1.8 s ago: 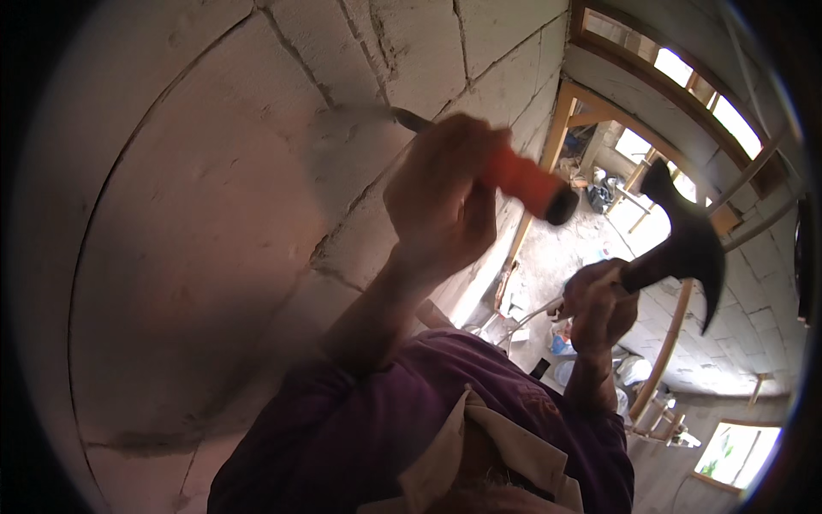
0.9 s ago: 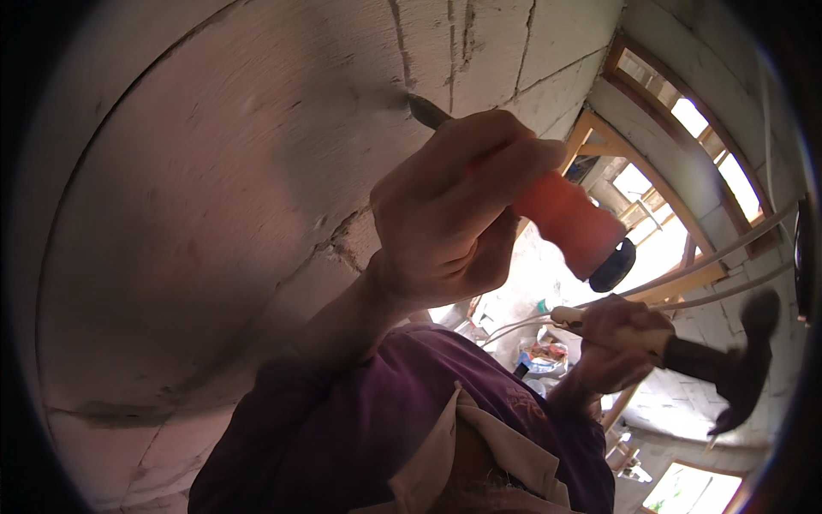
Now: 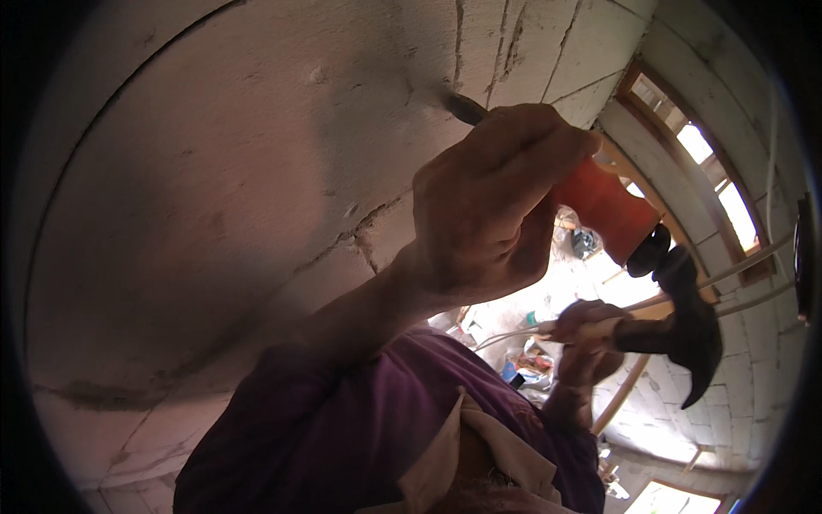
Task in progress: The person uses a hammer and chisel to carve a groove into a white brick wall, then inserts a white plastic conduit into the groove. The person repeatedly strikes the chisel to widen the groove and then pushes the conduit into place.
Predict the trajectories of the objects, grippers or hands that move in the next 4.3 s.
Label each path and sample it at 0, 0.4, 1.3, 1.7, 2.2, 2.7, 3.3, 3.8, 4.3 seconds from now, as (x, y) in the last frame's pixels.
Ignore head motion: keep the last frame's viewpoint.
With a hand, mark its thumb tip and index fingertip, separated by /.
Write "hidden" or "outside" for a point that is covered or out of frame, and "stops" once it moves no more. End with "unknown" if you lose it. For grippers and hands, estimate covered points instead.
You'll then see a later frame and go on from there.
chisel with orange handle: (575, 185) (564, 200) (546, 242) (575, 203) (576, 189) (572, 188) (543, 222) (563, 210) (568, 191)
claw hammer with wooden handle: (637, 335) (682, 350) (661, 325) (689, 370) (651, 327) (631, 327) (634, 304) (623, 342) (649, 337)
left hand: (553, 168)/(589, 136) (554, 179)/(589, 149) (535, 236)/(568, 198) (550, 195)/(583, 153) (556, 182)/(588, 153) (551, 173)/(583, 146) (523, 204)/(553, 181) (552, 197)/(573, 166) (548, 180)/(574, 152)
right hand: (599, 355)/(599, 316) (643, 358)/(621, 312) (636, 341)/(613, 301) (656, 381)/(645, 332) (586, 360)/(581, 311) (580, 340)/(599, 305) (608, 319)/(580, 288) (585, 345)/(596, 309) (591, 335)/(597, 298)

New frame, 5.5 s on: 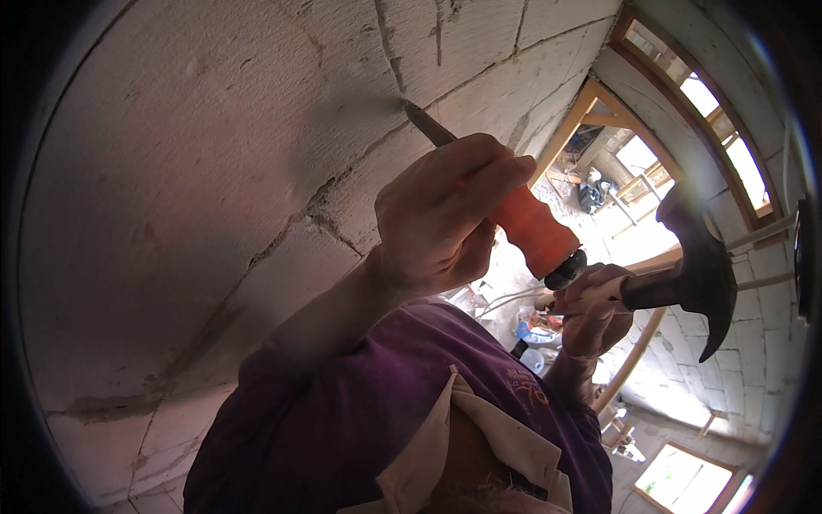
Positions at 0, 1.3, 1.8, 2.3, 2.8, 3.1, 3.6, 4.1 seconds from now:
chisel with orange handle: (512, 209) (542, 155) (536, 204) (531, 195) (553, 169) (550, 167) (540, 152) (513, 212)
claw hammer with wooden handle: (640, 292) (685, 313) (697, 342) (664, 301) (678, 351) (686, 361) (697, 336) (656, 291)
left hand: (490, 203)/(527, 165) (516, 150)/(541, 120) (534, 194)/(563, 170) (514, 185)/(550, 156) (526, 156)/(556, 114) (523, 154)/(552, 104) (518, 141)/(544, 95) (497, 207)/(528, 179)
right hand: (602, 309)/(580, 284) (626, 311)/(619, 280) (666, 363)/(655, 295) (627, 321)/(612, 271) (624, 358)/(612, 295) (643, 355)/(631, 292) (640, 328)/(633, 285) (629, 309)/(605, 267)

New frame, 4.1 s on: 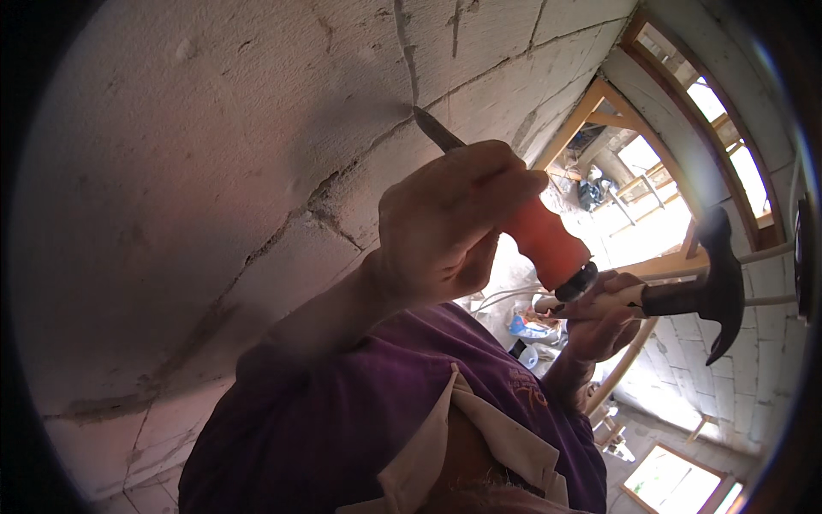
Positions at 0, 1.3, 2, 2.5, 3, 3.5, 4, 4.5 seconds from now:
chisel with orange handle: (523, 218) (560, 174) (548, 192) (529, 207) (518, 200) (532, 182) (533, 174) (528, 183)
claw hammer with wooden handle: (658, 301) (649, 316) (637, 344) (648, 289) (627, 285) (643, 312) (617, 303) (606, 310)
left hand: (505, 211)/(540, 186) (537, 164)/(561, 128) (527, 171)/(553, 145) (517, 188)/(544, 170) (498, 185)/(525, 162) (505, 169)/(535, 141) (521, 168)/(536, 134) (508, 172)/(528, 140)
right hand: (631, 318)/(608, 272) (621, 342)/(619, 295) (602, 349)/(603, 300) (614, 299)/(604, 269) (593, 303)/(584, 262) (601, 318)/(597, 276) (588, 318)/(593, 283) (580, 316)/(585, 292)

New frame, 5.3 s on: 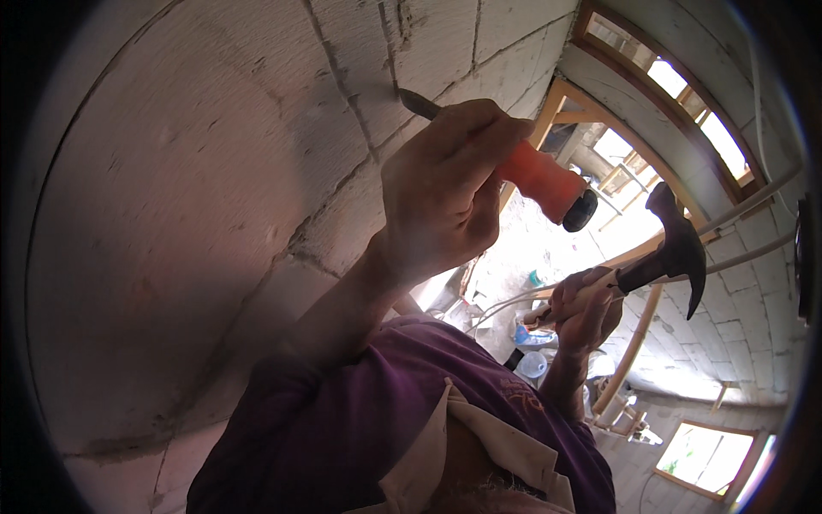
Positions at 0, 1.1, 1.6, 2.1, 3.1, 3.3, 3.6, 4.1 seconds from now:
chisel with orange handle: (515, 162) (541, 146) (539, 146) (524, 193) (554, 156) (548, 152) (541, 151) (529, 193)
claw hammer with wooden handle: (632, 278) (656, 317) (699, 331) (656, 274) (708, 357) (669, 303) (678, 308) (659, 278)
left hand: (496, 150)/(526, 125) (520, 137)/(545, 98) (517, 137)/(545, 97) (498, 184)/(535, 156) (533, 145)/(556, 109) (529, 145)/(551, 104) (518, 146)/(541, 105) (498, 181)/(532, 152)
right hand: (611, 294)/(583, 284) (608, 327)/(596, 303) (629, 318)/(615, 281) (635, 295)/(607, 273) (649, 338)/(634, 303) (623, 326)/(615, 293) (603, 316)/(609, 283) (631, 297)/(604, 276)

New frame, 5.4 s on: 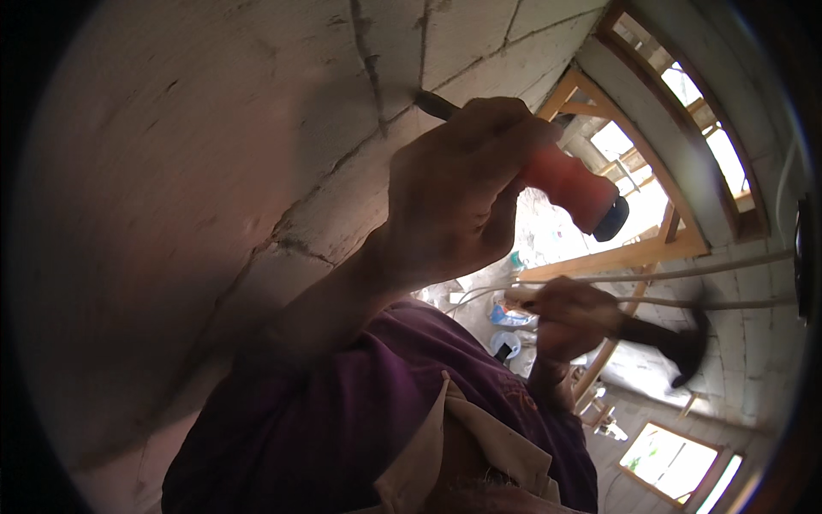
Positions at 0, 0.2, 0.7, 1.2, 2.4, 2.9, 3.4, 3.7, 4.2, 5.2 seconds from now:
chisel with orange handle: (541, 166) (543, 176) (522, 167) (516, 194) (523, 185) (513, 178) (499, 202) (504, 199) (517, 201) (445, 230)
claw hammer with wooden handle: (628, 329) (659, 328) (617, 281) (615, 279) (586, 304) (599, 304) (593, 279) (611, 311) (590, 308) (490, 237)
left hand: (518, 151)/(545, 131) (520, 167)/(553, 152) (504, 156)/(535, 136) (500, 177)/(525, 156) (503, 176)/(528, 153) (491, 168)/(518, 147) (480, 198)/(509, 179) (487, 190)/(512, 172) (501, 194)/(520, 172) (447, 246)/(444, 226)
right hand: (595, 321)/(592, 298) (596, 305)/(590, 293) (582, 288)/(574, 276) (590, 293)/(567, 272) (560, 302)/(556, 293) (551, 304)/(554, 288) (570, 290)/(547, 279) (567, 312)/(557, 297) (546, 310)/(547, 299) (477, 240)/(481, 250)

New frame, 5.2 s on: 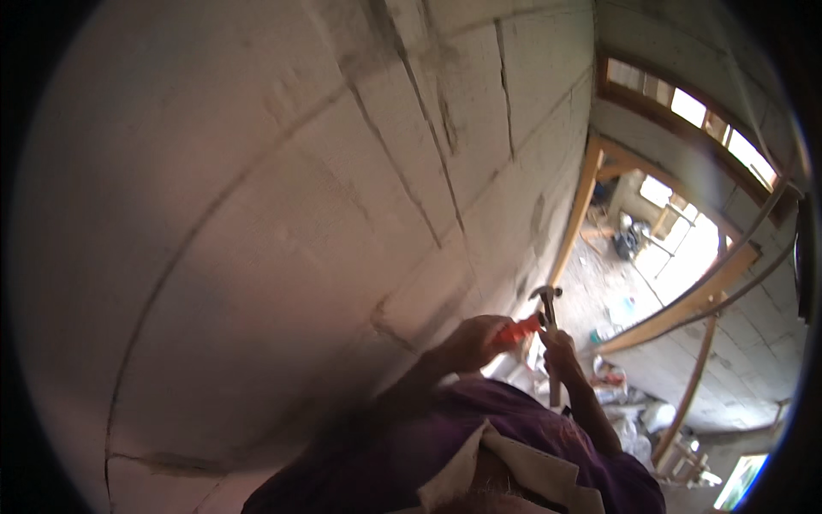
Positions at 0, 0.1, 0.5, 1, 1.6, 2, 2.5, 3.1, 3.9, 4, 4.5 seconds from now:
chisel with orange handle: (511, 334) (503, 348) (491, 368) (496, 369) stops
claw hammer with wooden handle: (552, 329) (558, 340) (559, 343) (583, 274) (660, 159) (670, 131) (515, 166) (606, 113) (611, 97) (557, 124) (519, 158)
left hand: (514, 347)/(510, 330) (506, 360)/(504, 348) (488, 383)/(476, 370) (495, 392)/(487, 373) (483, 372)/(482, 370) (484, 373)/(484, 371) (483, 377)/(484, 373) stops
right hand: (541, 334)/(546, 341) (544, 348)/(549, 350) (550, 348)/(555, 350) (549, 308)/(563, 277) (589, 194)/(577, 157) (570, 169)/(571, 132) (512, 184)/(533, 162) (550, 163)/(578, 149) (530, 168)/(548, 159) (515, 174)/(538, 162) (501, 194)/(526, 188)

